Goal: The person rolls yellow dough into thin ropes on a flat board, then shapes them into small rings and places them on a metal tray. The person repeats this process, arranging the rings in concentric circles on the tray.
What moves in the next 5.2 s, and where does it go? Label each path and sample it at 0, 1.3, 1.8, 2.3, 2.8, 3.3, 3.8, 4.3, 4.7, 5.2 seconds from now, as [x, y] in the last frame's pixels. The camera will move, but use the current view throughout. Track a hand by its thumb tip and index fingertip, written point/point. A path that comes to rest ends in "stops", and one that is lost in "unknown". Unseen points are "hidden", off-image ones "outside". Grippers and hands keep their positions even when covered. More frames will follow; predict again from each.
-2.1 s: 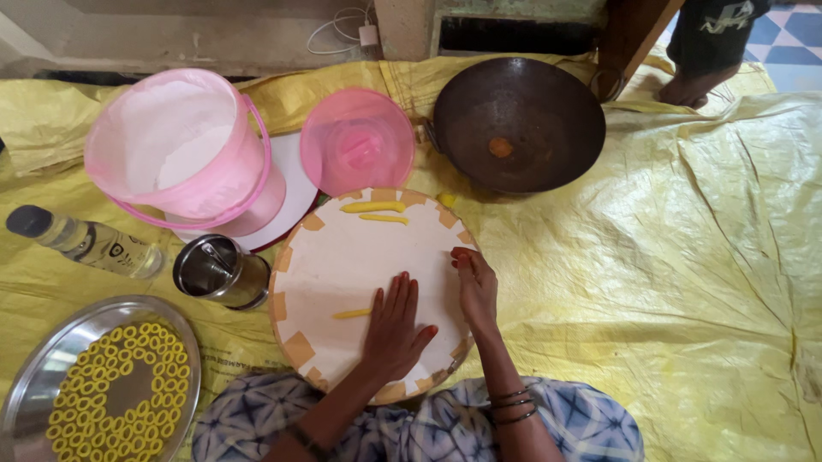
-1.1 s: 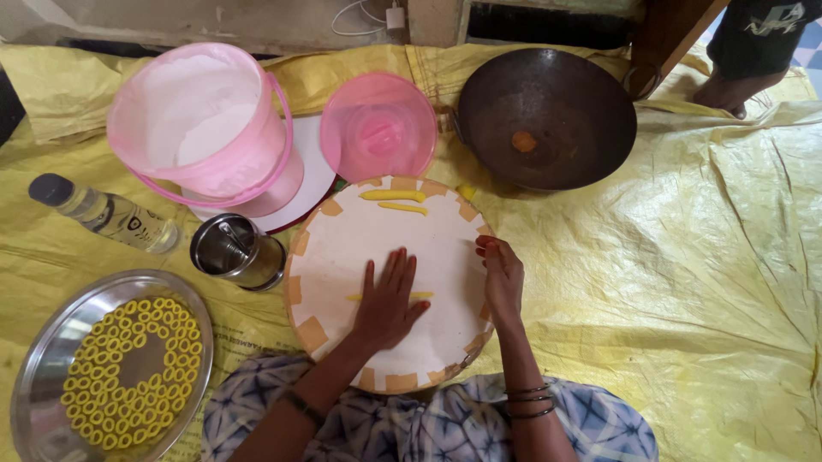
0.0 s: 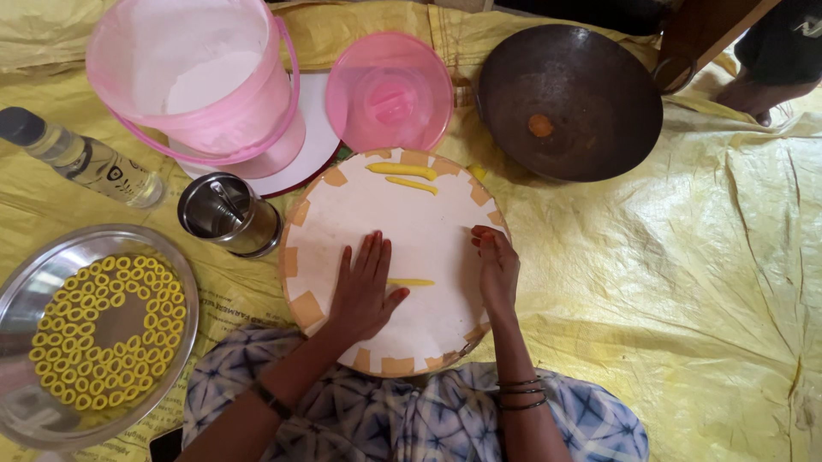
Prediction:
long thin yellow dough rope: [388, 281] [389, 252] [391, 280] [392, 261] [392, 288] [401, 251] [398, 292] [400, 250] [400, 279] [404, 241]
left hand: [406, 289]/[383, 240] [420, 208]/[384, 172] [429, 277]/[410, 231] [458, 228]/[430, 185] [459, 302]/[441, 252] [470, 209]/[445, 168] [470, 309]/[455, 261] [466, 206]/[446, 165] [445, 293]/[424, 245] [451, 196]/[425, 153]

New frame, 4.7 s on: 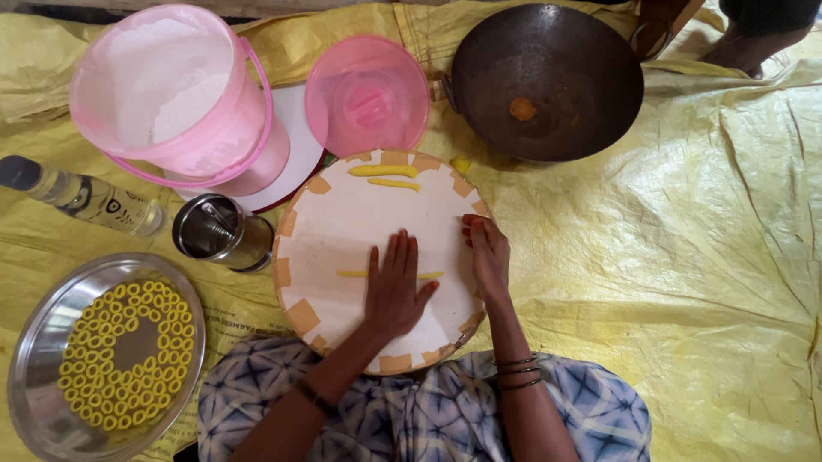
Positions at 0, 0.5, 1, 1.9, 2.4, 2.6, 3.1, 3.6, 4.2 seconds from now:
long thin yellow dough rope: [390, 275] [392, 237] [388, 276] [391, 284] [387, 228] [388, 246] [382, 241] [382, 285] [380, 233]
left hand: [436, 284]/[410, 239] [433, 188]/[402, 149] [415, 281]/[390, 236] [400, 289]/[374, 246] [385, 177]/[351, 142] [396, 222]/[370, 180] [383, 208]/[353, 169] [387, 298]/[365, 250] [407, 195]/[377, 152]

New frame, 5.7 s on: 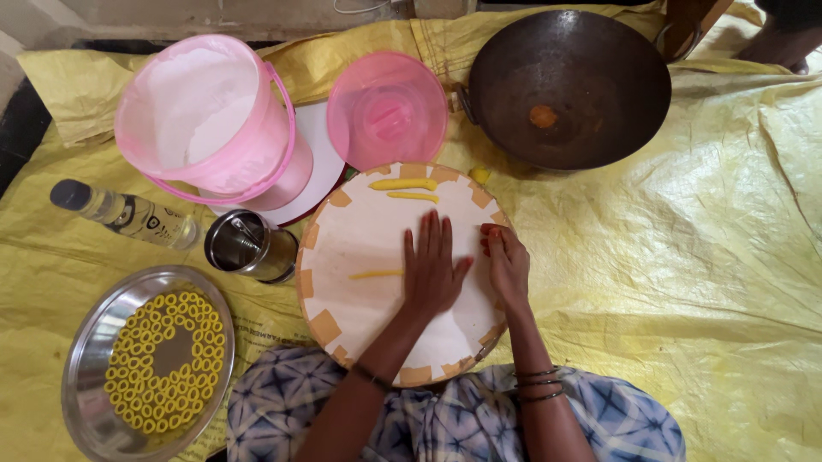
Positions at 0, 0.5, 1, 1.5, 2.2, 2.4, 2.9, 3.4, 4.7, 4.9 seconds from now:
long thin yellow dough rope: [405, 272] [409, 282] [412, 249] [411, 294] [412, 273] [411, 288] [420, 257] [418, 263] [419, 288] [421, 254]
short thin yellow dough strip: [412, 195] [412, 195] [412, 195] [412, 195] [412, 195] [412, 195] [420, 217] [417, 198] stops
left hand: [471, 258]/[443, 217] [477, 288]/[462, 244] [480, 210]/[456, 172] [482, 305]/[473, 262] [488, 273]/[473, 231] [488, 305]/[475, 262] [440, 232]/[432, 234] [470, 240]/[445, 199] [447, 295]/[423, 249] [449, 228]/[420, 188]
right hand: [495, 228]/[485, 229] [497, 229]/[486, 229] [500, 229]/[488, 229] [504, 229]/[489, 228] [516, 223]/[500, 222] stops

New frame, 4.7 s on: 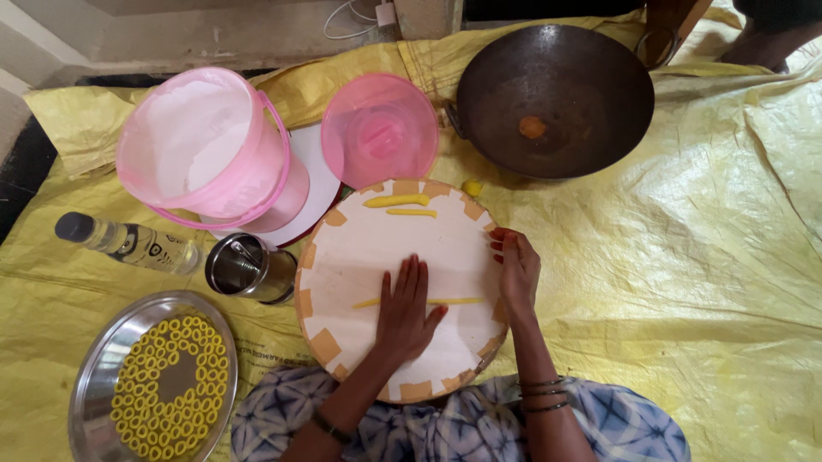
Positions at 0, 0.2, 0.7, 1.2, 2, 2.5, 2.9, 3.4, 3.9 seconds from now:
long thin yellow dough rope: [417, 302] [419, 268] [418, 300] [418, 265] [421, 287] [416, 286] [417, 286] [416, 284] [417, 271]
left hand: [445, 308]/[420, 263] [445, 242]/[415, 204] [423, 311]/[400, 267] [422, 227]/[388, 195] [412, 277]/[383, 239] [404, 288]/[382, 245] [407, 279]/[376, 243] [430, 297]/[410, 251] [437, 262]/[407, 222]

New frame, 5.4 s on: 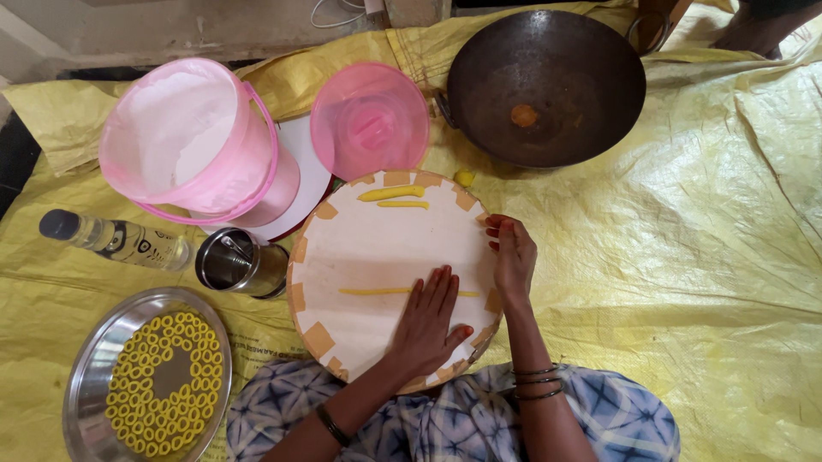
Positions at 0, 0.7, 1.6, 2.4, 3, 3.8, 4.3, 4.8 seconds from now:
long thin yellow dough rope: [410, 291] [409, 270] [414, 266] [416, 256] [412, 280] [415, 307] [413, 250] [411, 306]
left hand: [471, 324]/[452, 274] [482, 272]/[469, 231] [453, 252]/[431, 208] [424, 216]/[395, 177] [425, 267]/[398, 225] [402, 314]/[377, 270] [393, 219]/[363, 184] [386, 320]/[360, 279]

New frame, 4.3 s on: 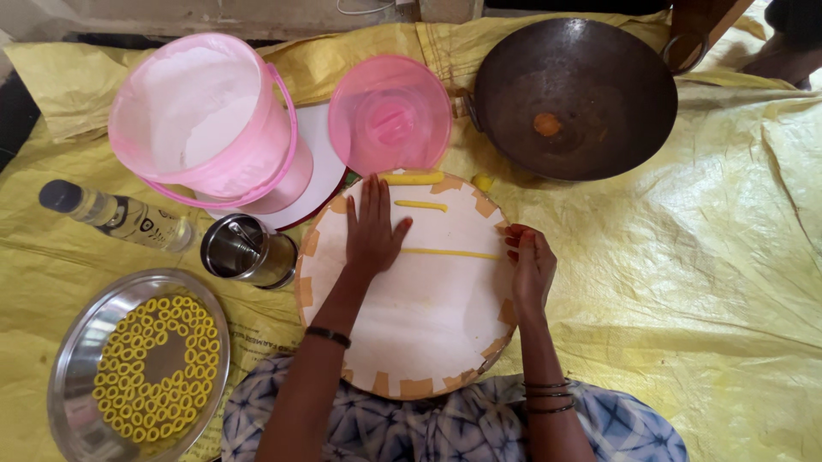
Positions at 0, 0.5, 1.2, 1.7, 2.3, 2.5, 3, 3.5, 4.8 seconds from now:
long thin yellow dough rope: [426, 252] [420, 307] [420, 279] [425, 263] [422, 289] [426, 269] [423, 290] [431, 245] [432, 256]
left hand: [408, 218]/[381, 180] [394, 321]/[371, 277] [425, 289]/[406, 244] [434, 254]/[407, 215] [456, 340]/[436, 288] [470, 291]/[444, 245] [480, 333]/[462, 278] [496, 226]/[471, 182] [395, 288]/[343, 270]

